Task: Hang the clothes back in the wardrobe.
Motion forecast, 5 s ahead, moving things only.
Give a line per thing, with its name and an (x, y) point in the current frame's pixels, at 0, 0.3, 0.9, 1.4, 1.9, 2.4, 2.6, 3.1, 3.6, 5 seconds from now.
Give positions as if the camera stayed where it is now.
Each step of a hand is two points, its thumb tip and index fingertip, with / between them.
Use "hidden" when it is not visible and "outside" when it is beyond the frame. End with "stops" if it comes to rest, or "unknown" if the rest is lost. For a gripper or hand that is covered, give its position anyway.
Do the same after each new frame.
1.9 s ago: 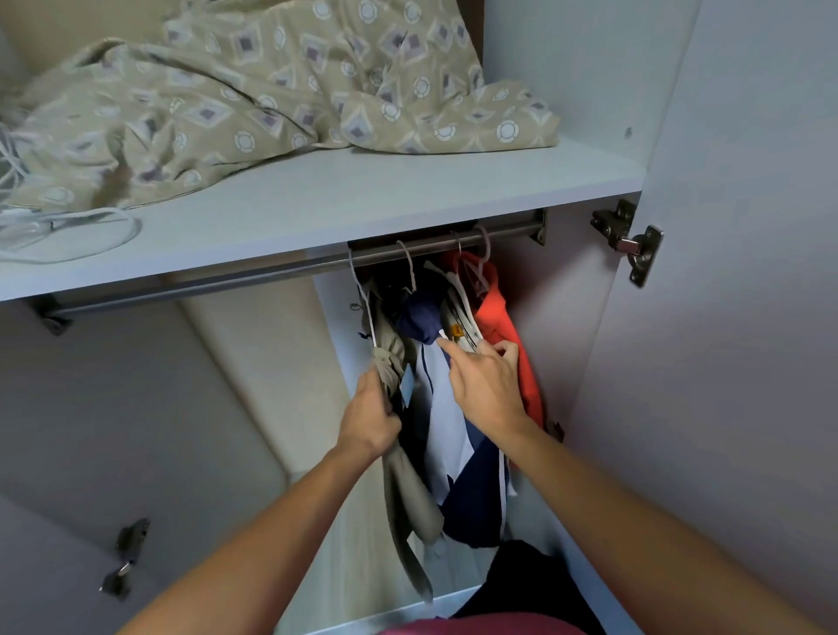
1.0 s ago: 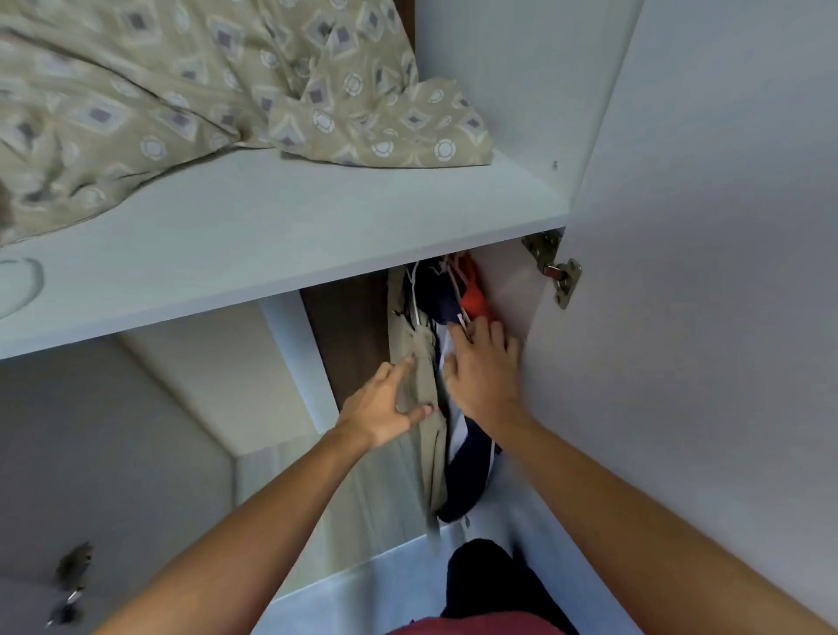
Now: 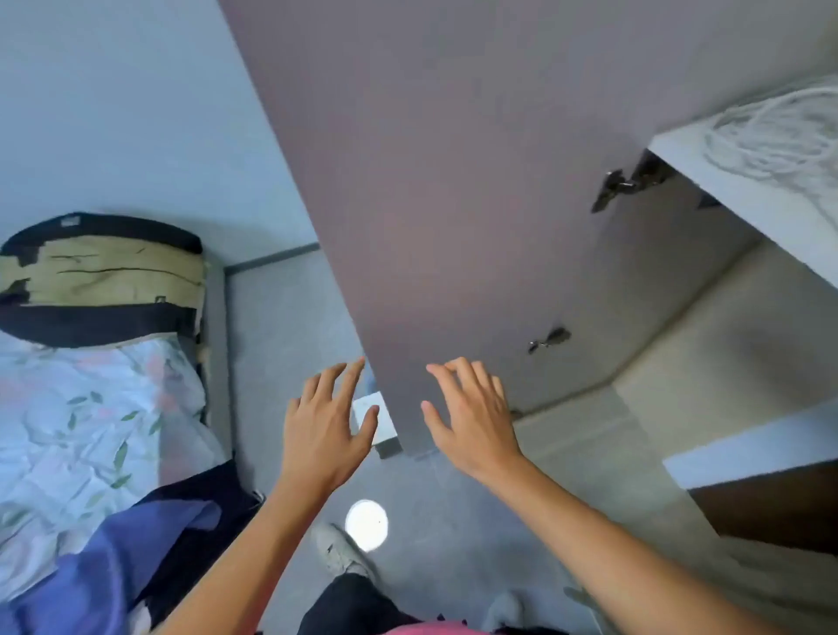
tan and black jacket on hanger: (105, 278) (105, 278) (105, 278) (105, 278) (105, 278) (105, 278) (105, 278) (105, 278) (109, 295) (127, 295)
left hand: (375, 405)/(358, 362) (139, 443)/(114, 413) outside outside outside outside outside outside (1, 286)/outside (13, 293)/(14, 306)
right hand: (428, 403)/(433, 373) (211, 408)/(212, 372) (47, 343)/(46, 315) (38, 220)/(39, 207) (18, 178)/(18, 171) outside outside (3, 210)/outside (12, 252)/(2, 248) (34, 253)/(38, 250)

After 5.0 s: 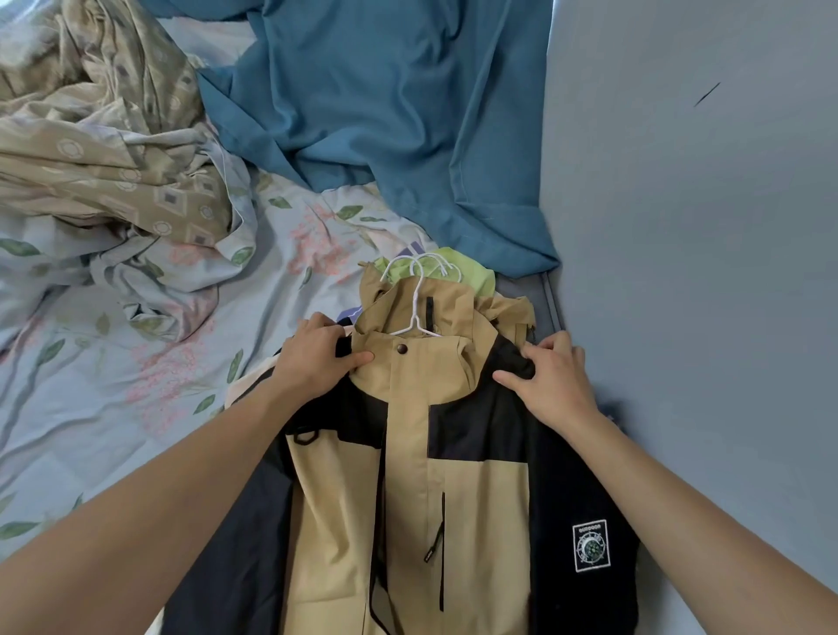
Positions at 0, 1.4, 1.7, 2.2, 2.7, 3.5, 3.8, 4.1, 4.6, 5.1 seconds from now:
tan and black jacket on hanger: (419, 498) outside outside hidden hidden hidden hidden hidden hidden hidden
right hand: (494, 373)/(519, 359) outside unknown

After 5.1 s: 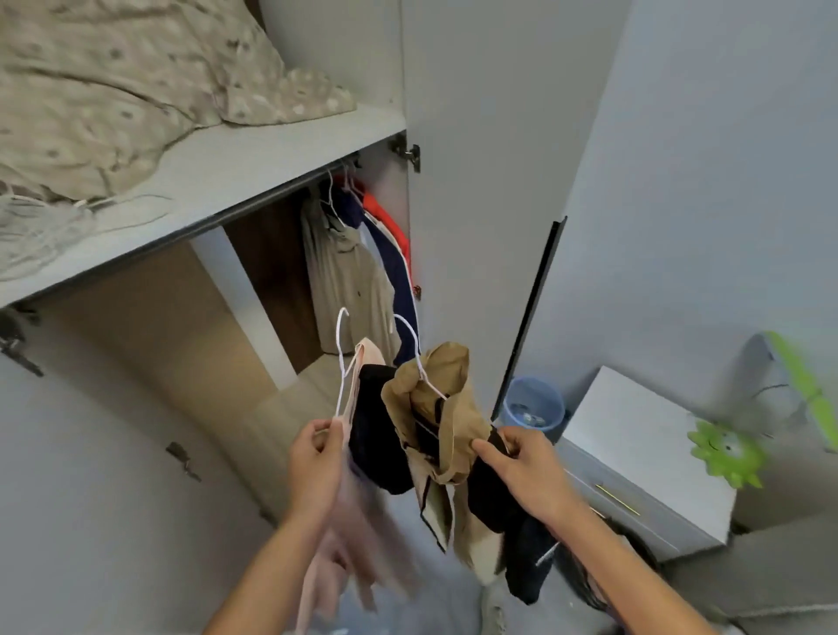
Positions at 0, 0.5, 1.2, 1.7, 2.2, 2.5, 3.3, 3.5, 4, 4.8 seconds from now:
tan and black jacket on hanger: (439, 452) (390, 381) (342, 322) (349, 306) (346, 289) (348, 291) (372, 289) (381, 286) (399, 281) (376, 258)
pink T-shirt on hanger: (343, 524) (345, 454) (309, 380) (305, 347) (301, 329) (304, 329) (329, 309) (340, 306) (358, 262) (332, 238)
left hand: (336, 420)/(343, 423) (307, 379)/(314, 383) (274, 317)/(279, 314) (261, 285)/(267, 282) (251, 262)/(254, 261) (262, 269)/(264, 269) (317, 301)/(292, 275) (330, 292)/(309, 264) (369, 266)/(348, 235) (273, 308)/(238, 299)
right hand: (474, 441)/(501, 469) (403, 349)/(414, 367) (344, 298)/(347, 309) (334, 273)/(351, 284) (318, 244)/(335, 253) (321, 258)/(337, 265) (356, 243)/(342, 232) (377, 245)/(362, 230) (382, 237)/(363, 221) (302, 283)/(292, 270)

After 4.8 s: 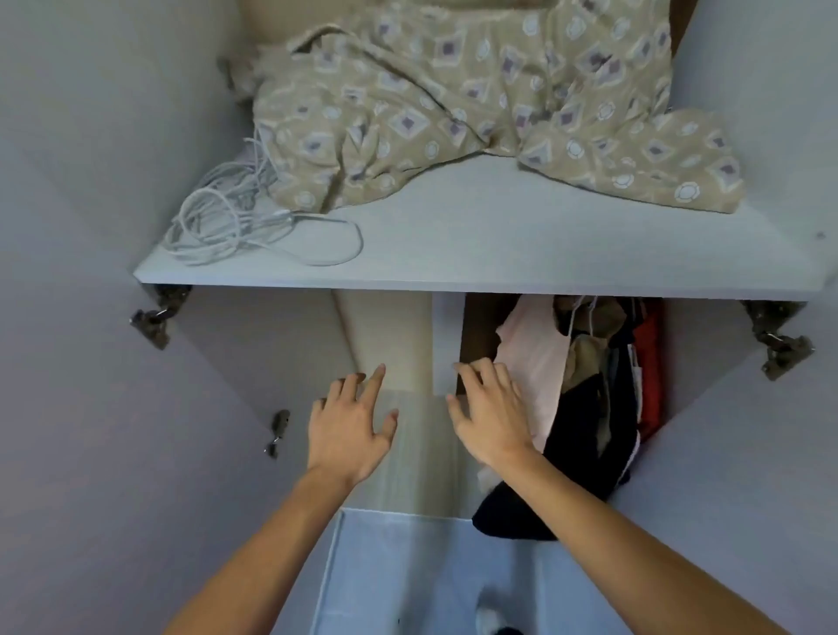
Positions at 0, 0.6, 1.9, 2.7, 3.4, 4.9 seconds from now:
left hand: (392, 407)/(377, 365) outside unknown
right hand: (452, 396)/(458, 368) outside unknown

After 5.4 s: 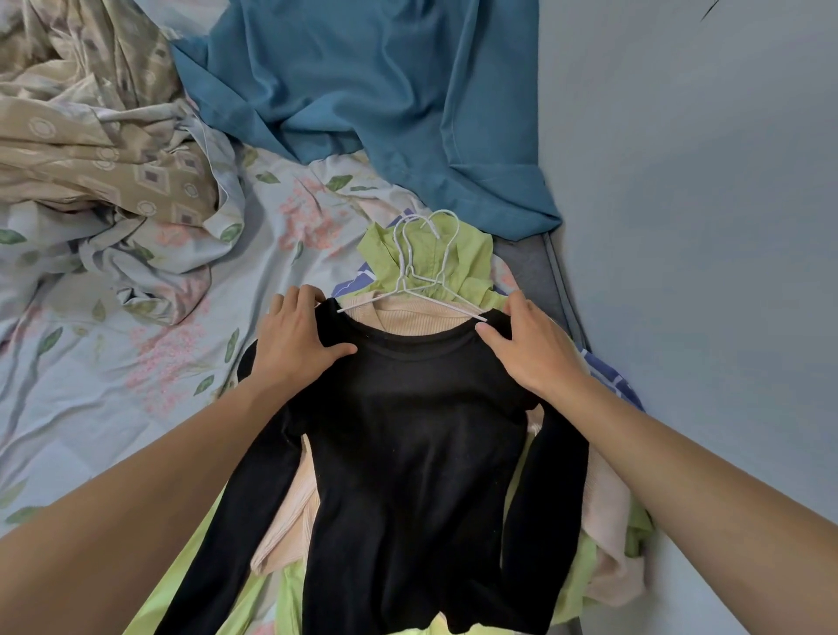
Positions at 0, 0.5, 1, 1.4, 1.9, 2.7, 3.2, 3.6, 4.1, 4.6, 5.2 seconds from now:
black long-sleeve top on hanger: (412, 458) (403, 490) outside hidden hidden hidden hidden hidden hidden hidden hidden
pale beige knit top on hanger: (409, 318) (399, 341) (206, 527) outside hidden hidden hidden hidden hidden hidden hidden
left hand: (354, 349)/(321, 307) (333, 336)/(292, 350) outside unknown
right hand: (482, 323)/(504, 322) (495, 342)/(516, 355) outside unknown

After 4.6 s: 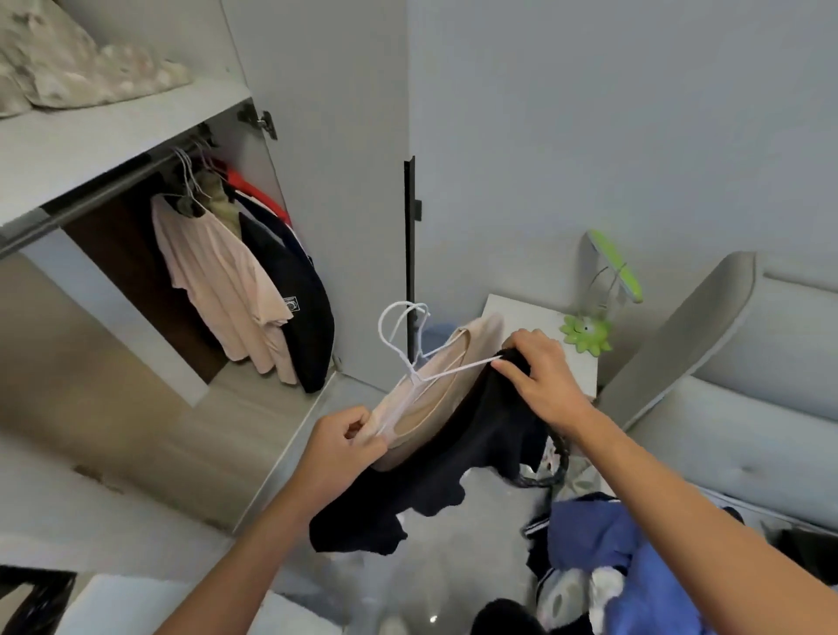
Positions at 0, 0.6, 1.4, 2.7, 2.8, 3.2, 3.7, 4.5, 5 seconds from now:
black long-sleeve top on hanger: (445, 458) (387, 374) (350, 359) (282, 300) (282, 298) (281, 295) (283, 299) (269, 302) (256, 286)
pale beige knit top on hanger: (426, 406) (377, 300) (302, 360) (238, 332) (237, 331) (223, 343) (225, 345) (211, 363) (207, 350)
left hand: (389, 436)/(359, 444) (376, 335)/(365, 341) (274, 333)/(270, 364) (184, 292)/(196, 305) (182, 293)/(192, 303) (172, 298)/(180, 310) (177, 301)/(184, 313) (157, 323)/(166, 335) (150, 312)/(158, 328)
right hand: (494, 358)/(505, 360) (380, 297)/(379, 292) (287, 301)/(285, 306) (217, 274)/(218, 275) (215, 276)/(219, 275) (211, 277)/(215, 277) (209, 279)/(216, 280) (213, 270)/(217, 272) (196, 244)/(195, 244)

